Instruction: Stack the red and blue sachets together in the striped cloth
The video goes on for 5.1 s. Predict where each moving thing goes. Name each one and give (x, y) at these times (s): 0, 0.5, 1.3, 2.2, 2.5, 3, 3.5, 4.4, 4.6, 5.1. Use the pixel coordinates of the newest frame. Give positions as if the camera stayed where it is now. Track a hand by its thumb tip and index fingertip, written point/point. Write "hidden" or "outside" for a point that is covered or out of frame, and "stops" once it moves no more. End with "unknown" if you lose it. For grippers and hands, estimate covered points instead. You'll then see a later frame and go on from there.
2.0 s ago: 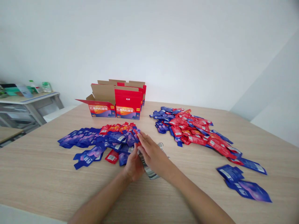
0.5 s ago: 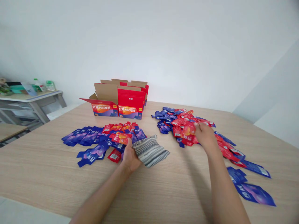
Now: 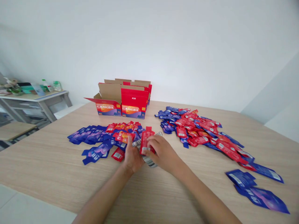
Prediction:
striped cloth: (148, 157) (141, 146) (149, 156) (143, 143) (151, 143) (148, 140) (153, 162) (147, 159) (148, 158) (144, 151)
red sachet: (147, 141) (145, 141) (149, 136) (145, 148) (141, 147) (139, 148) (146, 143) (147, 147) (150, 149) (148, 145)
left hand: (132, 136)/(149, 136) (127, 136)/(147, 133) (128, 135)/(149, 135) (121, 136)/(144, 131) (124, 137)/(143, 133) (121, 137)/(139, 130) (135, 140)/(155, 141) (130, 136)/(148, 134) (133, 138)/(152, 136) (126, 136)/(146, 132)
right hand: (142, 152)/(144, 146) (141, 154)/(141, 140) (148, 145)/(144, 138) (148, 161)/(141, 141) (143, 162)/(134, 146) (140, 158)/(137, 141) (143, 150)/(142, 133) (147, 145)/(146, 143) (147, 143)/(145, 142) (148, 146)/(141, 142)

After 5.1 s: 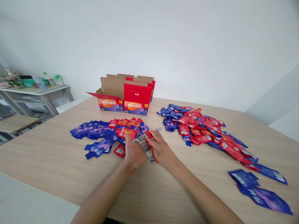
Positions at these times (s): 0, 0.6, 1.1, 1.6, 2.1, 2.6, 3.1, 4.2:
striped cloth: (147, 147) (159, 163) (158, 142) (163, 148) (158, 158) (160, 143) (158, 142) (159, 152)
red sachet: (151, 142) (154, 135) (139, 146) (147, 139) (156, 139) (145, 137) (142, 147) (163, 157)
left hand: (129, 131)/(150, 129) (142, 137)/(163, 139) (126, 134)/(144, 131) (134, 138)/(155, 135) (138, 135)/(160, 136) (132, 135)/(154, 134) (128, 134)/(151, 132) (153, 142)/(160, 143)
right hand: (151, 143)/(144, 138) (155, 137)/(151, 128) (135, 163)/(138, 140) (145, 147)/(147, 131) (158, 134)/(152, 124) (149, 146)/(143, 134) (148, 158)/(137, 141) (163, 154)/(157, 157)

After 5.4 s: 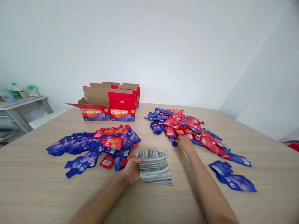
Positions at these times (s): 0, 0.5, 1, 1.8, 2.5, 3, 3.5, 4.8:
striped cloth: (154, 167) (150, 159) (155, 171) (134, 156) (134, 154) (134, 152) (136, 147) (137, 159)
red sachet: (180, 133) (178, 130) (153, 152) (136, 139) (136, 149) (137, 151) (137, 151) (137, 146)
left hand: (145, 156)/(153, 155) (138, 147)/(147, 149) (143, 153)/(153, 153) (116, 140)/(137, 135) (116, 140)/(139, 137) (118, 140)/(140, 138) (114, 140)/(136, 137) (121, 142)/(140, 139)
right hand: (175, 141)/(177, 138) (182, 127)/(180, 129) (151, 133)/(150, 137) (139, 149)/(132, 142) (135, 168)/(130, 145) (148, 169)/(131, 155) (151, 170)/(132, 158) (139, 144)/(133, 143)

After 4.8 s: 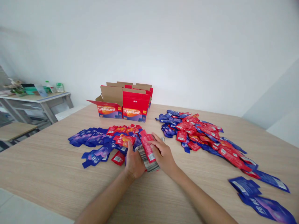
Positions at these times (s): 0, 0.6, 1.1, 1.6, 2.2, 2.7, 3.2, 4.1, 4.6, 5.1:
striped cloth: (148, 160) (147, 160) (146, 158) (156, 150) (156, 150) (161, 152) (153, 165) (165, 175) (151, 153) (158, 162)
red sachet: (148, 146) (149, 141) (147, 143) (141, 148) (141, 147) (142, 162) (161, 173) (162, 149) (139, 138) (139, 138)
red sachet: (182, 136) (182, 136) (182, 136) (182, 136) (182, 136) (182, 136) (182, 136) (182, 136) (181, 136) (175, 129)
left hand: (133, 141)/(151, 140) (134, 141)/(154, 140) (131, 141)/(151, 139) (126, 143)/(148, 141) (128, 142)/(148, 141) (130, 141)/(151, 142) (140, 144)/(157, 146) (162, 161)/(162, 159) (138, 141)/(146, 142) (143, 144)/(157, 146)
right hand: (151, 145)/(145, 143) (148, 150)/(145, 140) (146, 152)/(142, 144) (138, 163)/(136, 147) (143, 155)/(137, 145) (136, 173)/(138, 147) (147, 153)/(145, 142) (169, 131)/(165, 127) (178, 143)/(179, 138) (183, 129)/(178, 132)

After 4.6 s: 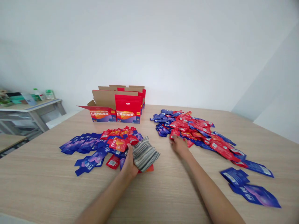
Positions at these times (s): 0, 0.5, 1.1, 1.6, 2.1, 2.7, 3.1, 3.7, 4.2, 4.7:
striped cloth: (145, 154) (152, 162) (149, 169) (144, 163) (137, 155) (139, 156) (141, 160) (140, 148) (143, 156) (148, 152)
red sachet: (175, 134) (167, 128) (143, 150) (142, 147) (140, 145) (142, 158) (143, 154) (139, 158) (140, 155) (137, 155)
left hand: (132, 144)/(141, 144) (136, 146)/(151, 147) (131, 145)/(148, 142) (125, 144)/(145, 140) (118, 142)/(139, 137) (122, 144)/(144, 140) (125, 144)/(147, 141) (120, 143)/(139, 139) (125, 145)/(147, 142) (124, 146)/(146, 143)
right hand: (173, 142)/(173, 137) (175, 128)/(171, 131) (142, 149)/(141, 141) (144, 151)/(138, 143) (142, 156)/(136, 148) (136, 180)/(137, 153) (136, 181)/(137, 149) (143, 177)/(133, 155) (138, 162)/(134, 145) (137, 162)/(131, 148)

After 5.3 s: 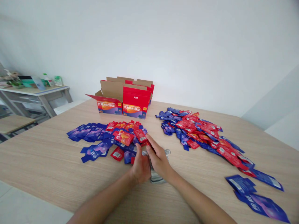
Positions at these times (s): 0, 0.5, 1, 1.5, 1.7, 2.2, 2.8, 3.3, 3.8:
striped cloth: (156, 169) (148, 157) (155, 163) (145, 156) (143, 151) (150, 145) (159, 150) (147, 154) (151, 161)
red sachet: (146, 150) (153, 146) (153, 144) (150, 147) (148, 146) (144, 153) (140, 152) (148, 145) (145, 139)
left hand: (139, 144)/(157, 143) (131, 136)/(152, 135) (136, 139)/(157, 139) (128, 135)/(151, 134) (126, 135)/(148, 133) (127, 137)/(147, 134) (133, 141)/(152, 140) (126, 137)/(149, 134) (133, 140)/(154, 138)
right hand: (146, 146)/(144, 135) (153, 140)/(148, 134) (152, 142)/(150, 131) (150, 148)/(144, 144) (147, 151)/(142, 145) (142, 167)/(138, 142) (139, 161)/(140, 140) (149, 146)/(146, 132) (147, 144)/(143, 134)

